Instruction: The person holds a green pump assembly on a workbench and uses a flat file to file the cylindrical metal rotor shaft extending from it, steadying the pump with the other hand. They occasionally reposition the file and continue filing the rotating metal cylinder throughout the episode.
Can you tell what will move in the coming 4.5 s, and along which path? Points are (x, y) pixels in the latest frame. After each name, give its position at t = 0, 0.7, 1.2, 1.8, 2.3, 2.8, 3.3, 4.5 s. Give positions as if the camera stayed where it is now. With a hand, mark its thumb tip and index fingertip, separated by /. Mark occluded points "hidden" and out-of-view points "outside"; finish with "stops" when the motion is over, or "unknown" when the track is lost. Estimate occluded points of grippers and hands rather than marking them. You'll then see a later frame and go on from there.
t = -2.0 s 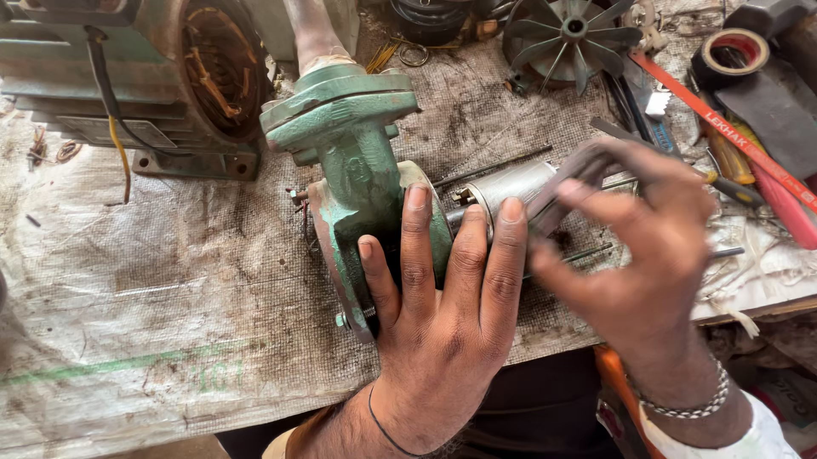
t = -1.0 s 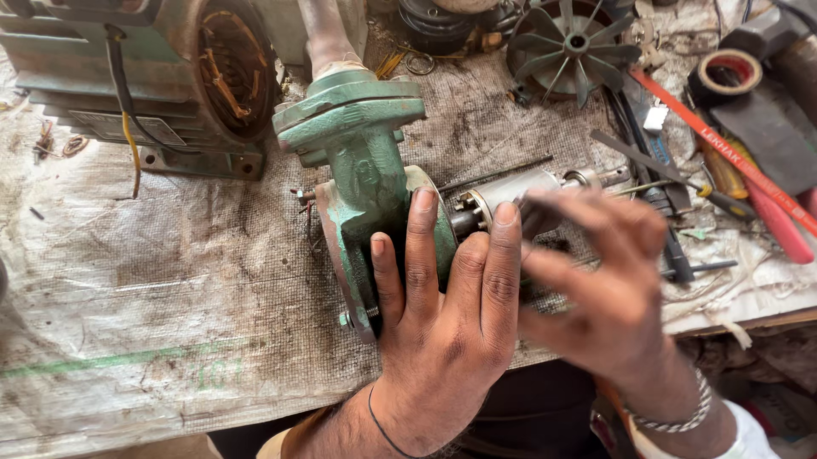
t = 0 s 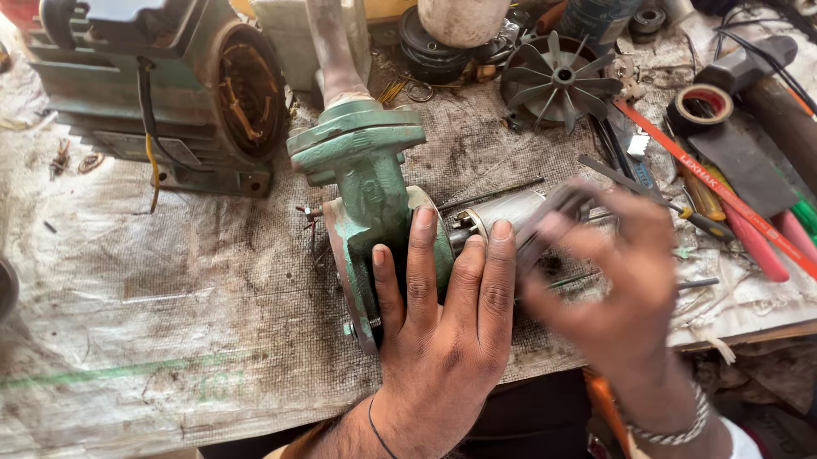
dark folded sandpaper: (551, 219) (544, 217) (552, 219) (532, 245) (526, 233) (518, 250) (517, 256) (690, 187)
silver cylindrical pump rotor on shaft: (511, 212) (508, 215) (513, 220) (512, 221) (512, 224) (532, 214) stops
left hand: (494, 290)/(498, 227) (493, 293)/(508, 231) (540, 335)/(521, 272) (481, 281)/(481, 265) (485, 286)/(484, 277) (491, 302)/(489, 254) (490, 292)/(480, 257) (486, 294)/(487, 263)
right hand: (527, 264)/(549, 221) (516, 275)/(537, 232) (532, 260)/(568, 208) (527, 287)/(544, 239) (534, 287)/(537, 241) (521, 291)/(534, 240) (526, 277)/(531, 230) (678, 202)/(697, 173)

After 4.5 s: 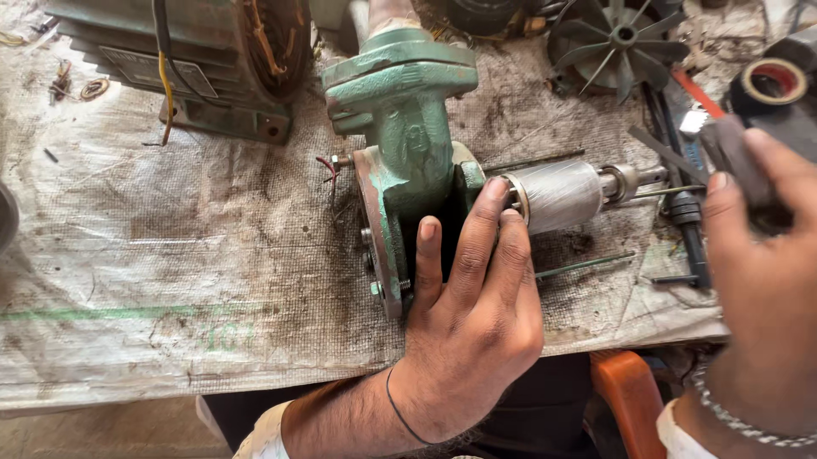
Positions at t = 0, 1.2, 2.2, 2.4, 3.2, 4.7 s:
flat file with black and yellow handle: (674, 156) (779, 216) (555, 258) (549, 262) (540, 233) (562, 254)
left hand: (502, 268)/(506, 236) (502, 260)/(509, 229) (527, 288)/(518, 247) (520, 290)/(517, 242) (518, 293)/(513, 241) (526, 287)/(517, 240)
right hand: (715, 190)/(743, 159) (731, 240)/(744, 224) (567, 300)/(563, 264) (558, 305)/(555, 264) (559, 299)/(554, 249) (584, 315)/(578, 255)

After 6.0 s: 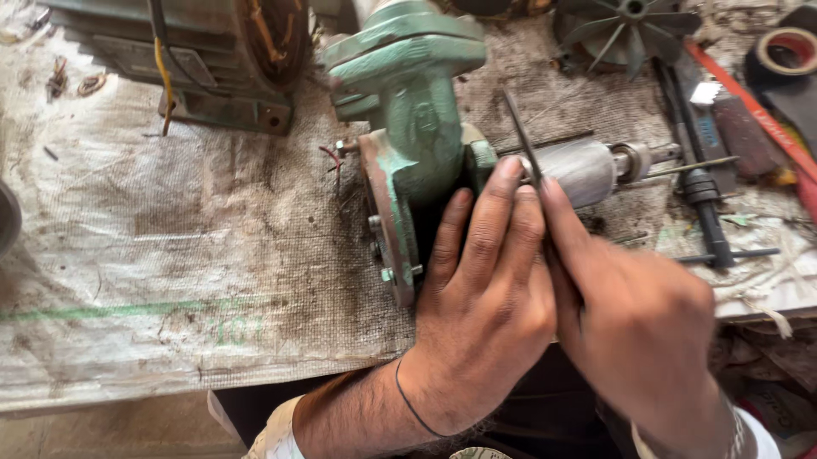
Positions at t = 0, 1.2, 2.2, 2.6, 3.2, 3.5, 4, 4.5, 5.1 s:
flat file with black and yellow handle: (541, 185) (584, 271) (549, 225) (544, 222) (566, 253) (577, 265) (556, 231) (546, 204) (598, 124)
left hand: (529, 263)/(528, 201) (531, 268)/(517, 224) (507, 265)/(507, 213) (512, 288)/(507, 230) (515, 291)/(514, 230) (537, 321)/(514, 240) (523, 290)/(519, 222) (525, 279)/(522, 215) (515, 274)/(512, 227)
right hand: (565, 268)/(563, 206) (595, 314)/(582, 251) (558, 267)/(552, 225) (552, 266)/(547, 222) (573, 290)/(568, 243) (581, 307)/(568, 248) (581, 286)/(575, 241) (561, 246)/(555, 207) (618, 168)/(618, 138)

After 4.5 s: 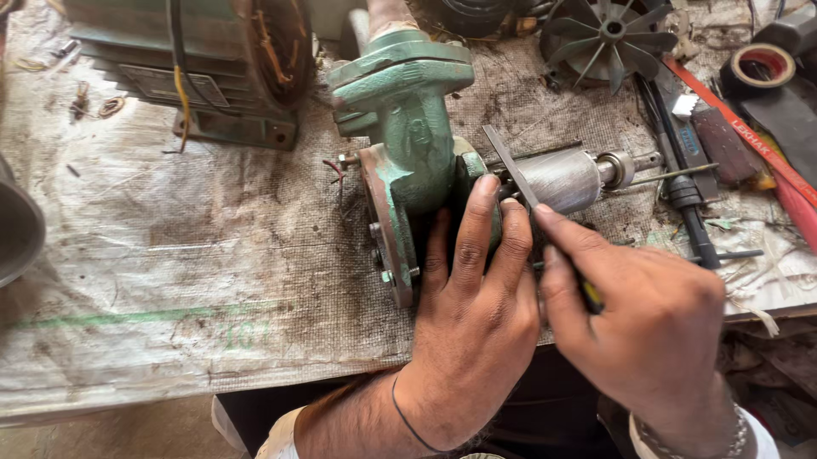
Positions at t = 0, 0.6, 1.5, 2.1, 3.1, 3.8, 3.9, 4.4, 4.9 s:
flat file with black and yellow handle: (539, 213) (586, 137) (562, 192) (564, 246) (573, 265) (588, 275) (565, 253) (573, 260) (573, 257)
left hand: (522, 286)/(516, 224) (511, 281)/(508, 235) (526, 281)/(515, 238) (529, 286)/(518, 231) (530, 287)/(520, 242) (532, 287)/(514, 245) (532, 289)/(514, 247) (533, 288)/(516, 250) (529, 285)/(514, 254)
right hand: (555, 253)/(547, 215) (607, 178)/(606, 149) (553, 228)/(566, 189) (573, 279)/(555, 257) (564, 325)/(583, 284) (598, 332)/(591, 294) (578, 306)/(580, 277) (589, 305)/(587, 285) (591, 303)/(590, 286)

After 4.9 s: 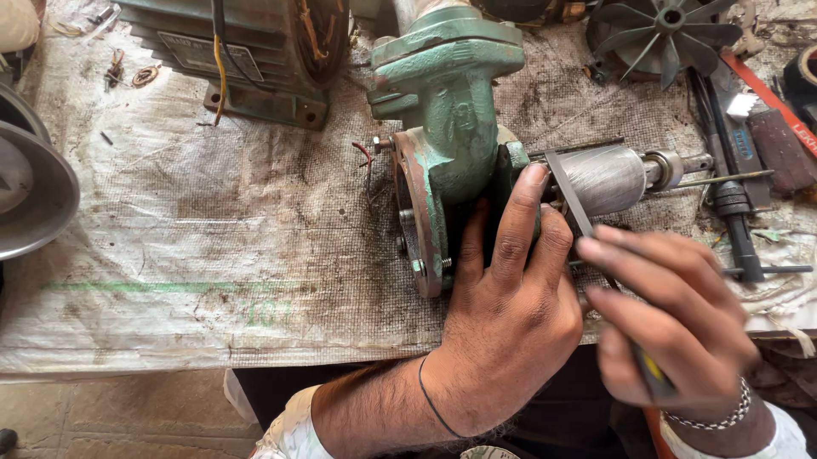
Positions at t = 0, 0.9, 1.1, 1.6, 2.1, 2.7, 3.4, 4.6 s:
flat file with black and yellow handle: (603, 259) (593, 266) (590, 268) (596, 279) (602, 262) (608, 259) (586, 256) (582, 250)
left hand: (552, 283)/(539, 251) (522, 237)/(532, 198) (518, 228)/(523, 199) (519, 236)/(524, 214) (537, 246)/(540, 225) (372, 203)/(362, 169) (390, 249)/(401, 221) (402, 229)/(404, 225)
right hand: (619, 307)/(618, 290) (596, 314)/(592, 294) (589, 315)/(587, 300) (596, 324)/(596, 310) (608, 315)/(596, 277) (614, 312)/(601, 277) (606, 308)/(590, 279) (595, 298)/(579, 272)

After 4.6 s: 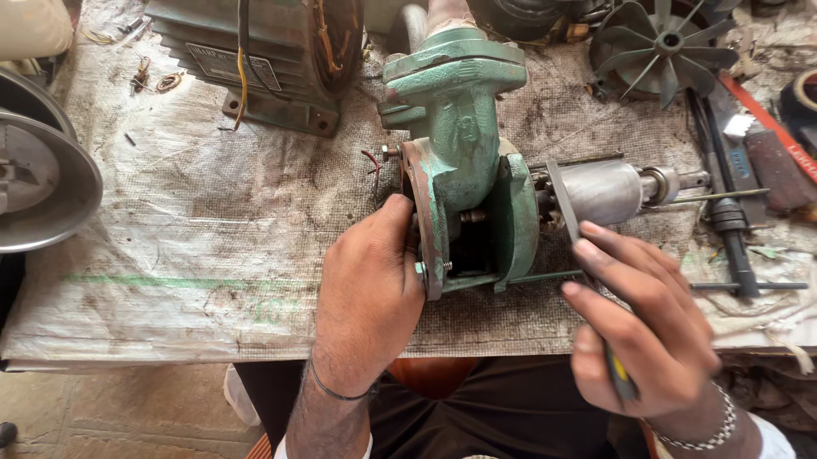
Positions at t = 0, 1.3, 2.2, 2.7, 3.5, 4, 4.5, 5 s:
flat file with black and yellow handle: (582, 261) (570, 264) (583, 285) (570, 261) (589, 292) (591, 291) (581, 281) (564, 259)
silver cylindrical pump rotor on shaft: (599, 193) (578, 192) stops
left hand: (406, 236)/(409, 232) (391, 210)/(405, 232) (392, 213)/(407, 246) (391, 213)/(412, 234) (396, 214)/(409, 237) (395, 213)/(409, 240) (387, 210)/(408, 238) (387, 209)/(415, 215)
right hand: (594, 309)/(579, 283) (585, 318)/(572, 292) (591, 328)/(578, 303) (578, 306)/(564, 279) (604, 334)/(589, 315) (594, 334)/(581, 316) (594, 319)/(581, 304) (578, 317)/(571, 292)

